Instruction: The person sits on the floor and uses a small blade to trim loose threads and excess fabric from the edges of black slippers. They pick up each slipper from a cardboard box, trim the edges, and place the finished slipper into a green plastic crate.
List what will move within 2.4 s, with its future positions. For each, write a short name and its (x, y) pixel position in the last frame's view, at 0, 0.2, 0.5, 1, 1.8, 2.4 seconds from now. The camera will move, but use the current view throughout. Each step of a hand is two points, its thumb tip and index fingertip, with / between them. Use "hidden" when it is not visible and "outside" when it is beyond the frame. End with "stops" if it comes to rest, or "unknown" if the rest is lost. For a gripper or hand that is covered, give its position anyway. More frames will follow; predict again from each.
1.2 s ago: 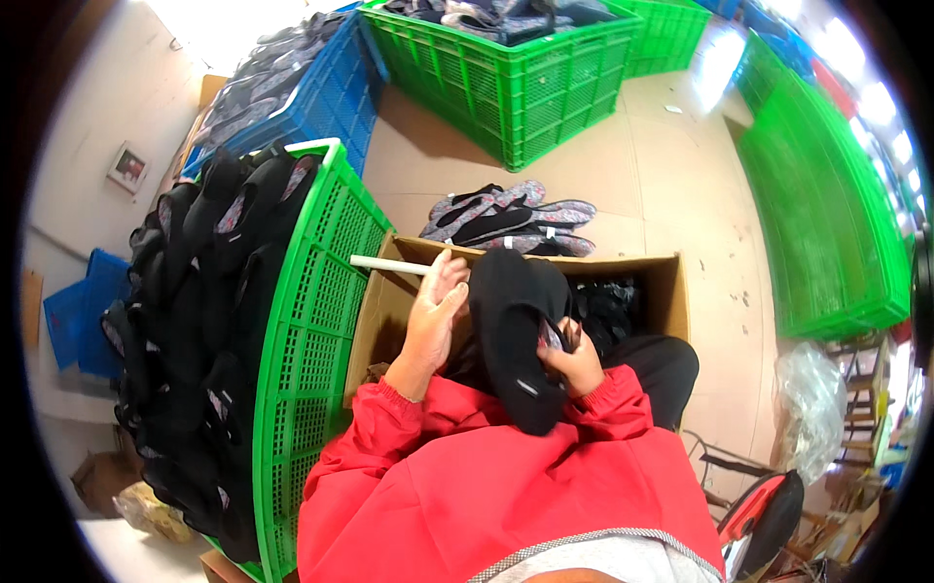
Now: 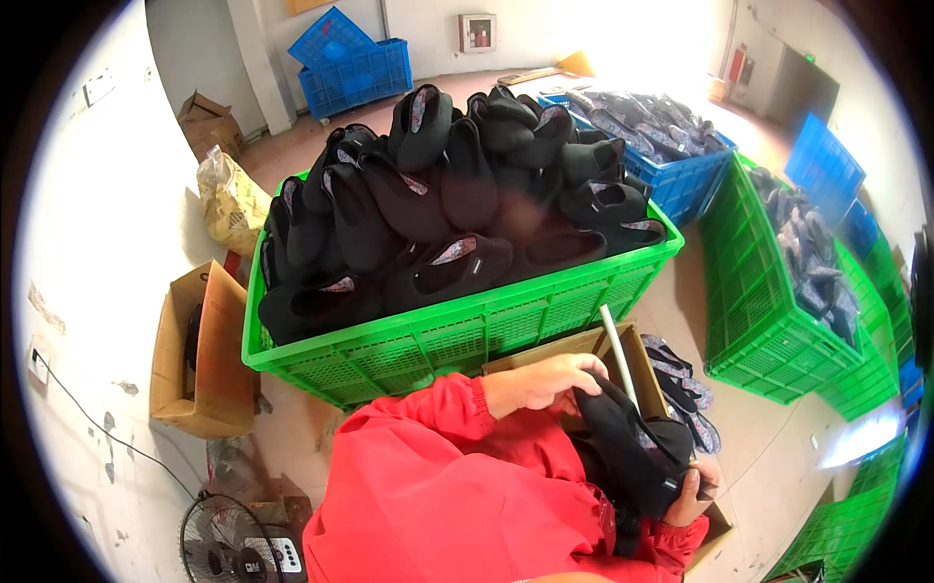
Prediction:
black slipper: (633, 445) (595, 309) (389, 24) (369, 131) hidden hidden
small thread snips: (706, 491) (708, 471) (689, 467) (665, 464) (736, 472) outside
left hand: (598, 390)/(607, 380) (535, 291)/(535, 263) (383, 73)/(348, 68) (374, 159)/(363, 152) (624, 303)/(642, 299) (665, 423)/(673, 418)
right hand: (693, 474)/(695, 464) (703, 458)/(709, 443) (684, 455)/(686, 445) (657, 457)/(660, 449) (733, 457)/(738, 445) outside/(663, 580)

